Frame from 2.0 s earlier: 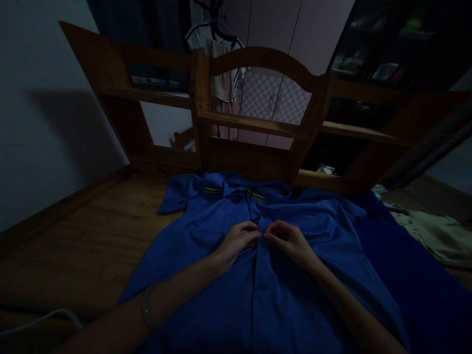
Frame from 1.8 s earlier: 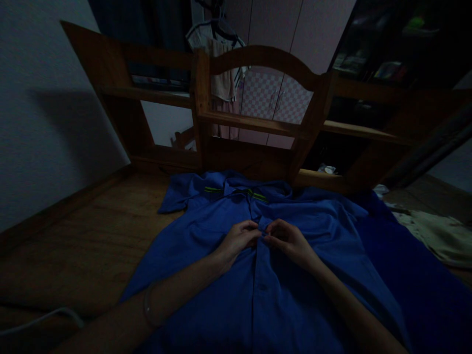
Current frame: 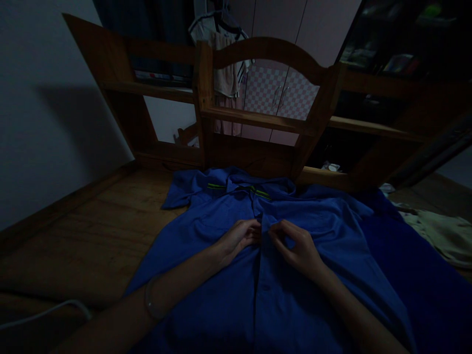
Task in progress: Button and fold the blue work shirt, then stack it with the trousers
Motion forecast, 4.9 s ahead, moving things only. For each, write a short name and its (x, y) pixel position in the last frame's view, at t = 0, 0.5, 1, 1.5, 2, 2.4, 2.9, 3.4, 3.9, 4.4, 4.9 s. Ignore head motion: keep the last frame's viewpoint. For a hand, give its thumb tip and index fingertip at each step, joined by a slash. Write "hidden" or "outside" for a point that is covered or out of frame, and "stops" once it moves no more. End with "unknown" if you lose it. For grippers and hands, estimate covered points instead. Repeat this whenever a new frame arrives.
left hand: (262, 227)/(270, 232) (267, 239)/(268, 232) (268, 235)/(268, 231) (265, 233)/(267, 227) (264, 231)/(269, 227) (263, 232)/(269, 228) (263, 230)/(269, 226) (264, 231)/(268, 229) (268, 228)/(265, 228) (265, 228)/(262, 224) (265, 224)/(261, 218)
right hand: (274, 235)/(270, 236) (274, 235)/(266, 233) (275, 234)/(270, 231) (276, 234)/(274, 227) (277, 232)/(274, 229) (274, 229)/(272, 231) (276, 232)/(272, 230) (272, 232)/(272, 231) (271, 233)/(271, 231) (269, 235)/(268, 227) (275, 230)/(271, 227)

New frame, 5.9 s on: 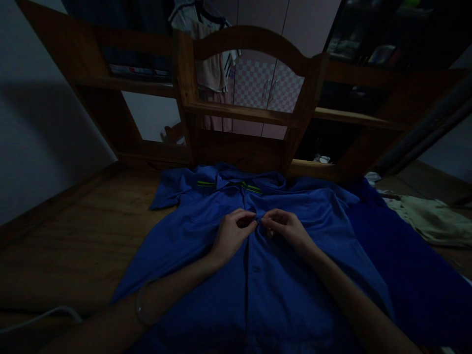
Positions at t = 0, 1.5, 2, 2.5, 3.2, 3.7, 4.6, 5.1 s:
blue work shirt: (255, 257) (253, 260) (254, 260) (265, 233) (259, 231) (260, 229) stops
left hand: (258, 222)/(260, 218) (226, 218)/(230, 207) (183, 215)/(178, 213) (177, 164)/(179, 159) (250, 209)/(253, 210) (254, 215)/(259, 213) (248, 212)/(256, 209) (261, 211)/(261, 208)
right hand: (265, 220)/(263, 221) (304, 206)/(304, 195) (350, 235)/(356, 240) (364, 169)/(363, 169) (269, 222)/(262, 224) (271, 219)/(262, 219) (266, 216)/(258, 213) (267, 211)/(267, 210)

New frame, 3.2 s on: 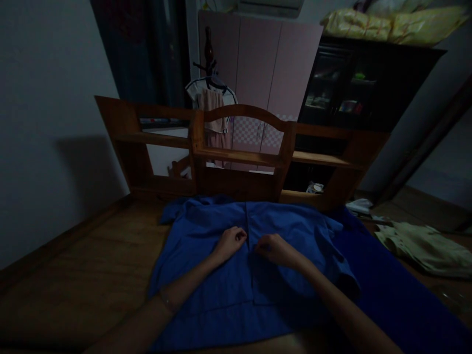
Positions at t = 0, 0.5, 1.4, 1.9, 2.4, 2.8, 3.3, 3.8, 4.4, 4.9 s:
left hand: (245, 238)/(248, 239) (249, 244)/(253, 241) (243, 241)/(249, 238) (253, 240)/(254, 237) (254, 235)/(253, 234) (251, 234)/(250, 234) (251, 236)/(248, 238) (252, 237)/(248, 233) (254, 239)/(250, 234) (253, 242)/(252, 235)
right hand: (261, 249)/(255, 252) (262, 247)/(255, 247) (258, 244)/(251, 241) (259, 239)/(259, 239) (257, 243)/(255, 240) (258, 238)/(255, 237) (257, 238)/(256, 238) stops

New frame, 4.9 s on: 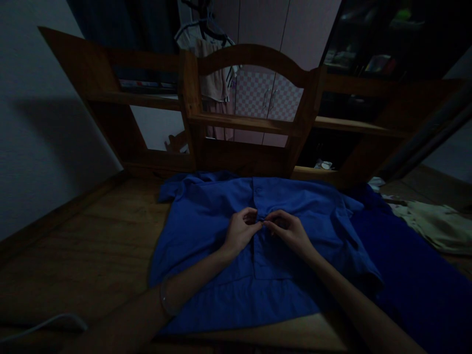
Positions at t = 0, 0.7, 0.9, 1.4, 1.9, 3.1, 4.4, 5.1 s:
left hand: (263, 223)/(262, 215) (265, 223)/(265, 216) (264, 223)/(266, 214) (266, 224)/(266, 213) (262, 222)/(264, 212) (263, 220)/(265, 212) (256, 218)/(258, 210) (255, 217)/(259, 213)
right hand: (267, 223)/(267, 220) (271, 220)/(270, 221) (271, 219)/(271, 220) (270, 218)/(270, 220) (269, 223)/(267, 223) (271, 220)/(271, 220) (261, 267)/(259, 258) (273, 259)/(274, 253)

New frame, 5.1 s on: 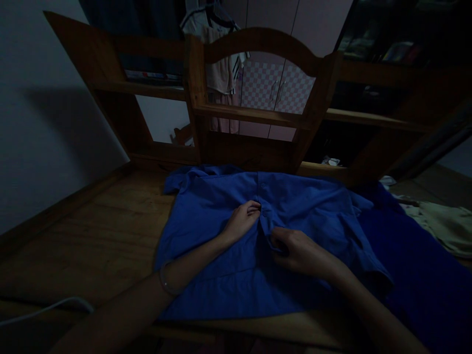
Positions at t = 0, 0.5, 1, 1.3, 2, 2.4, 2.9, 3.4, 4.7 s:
left hand: (259, 212)/(264, 208) (282, 262)/(283, 246) (280, 239)/(275, 237) (277, 238)/(270, 235) (277, 243)/(272, 239) (273, 237)/(274, 231) (275, 237)/(273, 231) (277, 229)/(271, 230) (274, 237)/(272, 226)
right hand: (277, 254)/(278, 248) (289, 221)/(294, 222) (284, 221)/(286, 223) (278, 233)/(277, 230) (280, 228)/(284, 240) (278, 233)/(278, 233) (275, 235)/(276, 229) (273, 237)/(274, 230) (278, 237)/(281, 238)

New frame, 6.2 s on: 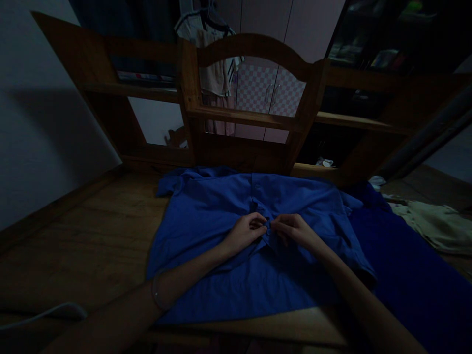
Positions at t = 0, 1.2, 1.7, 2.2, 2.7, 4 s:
left hand: (268, 229)/(268, 224) (271, 235)/(275, 225) (266, 221)/(270, 218) (262, 232)/(269, 211) (260, 222)/(272, 218) (261, 222)/(270, 219)
right hand: (273, 223)/(273, 231) (277, 214)/(284, 228) (274, 231)/(269, 220) (269, 232)/(271, 220) (278, 216)/(274, 214) (276, 223)/(274, 221)

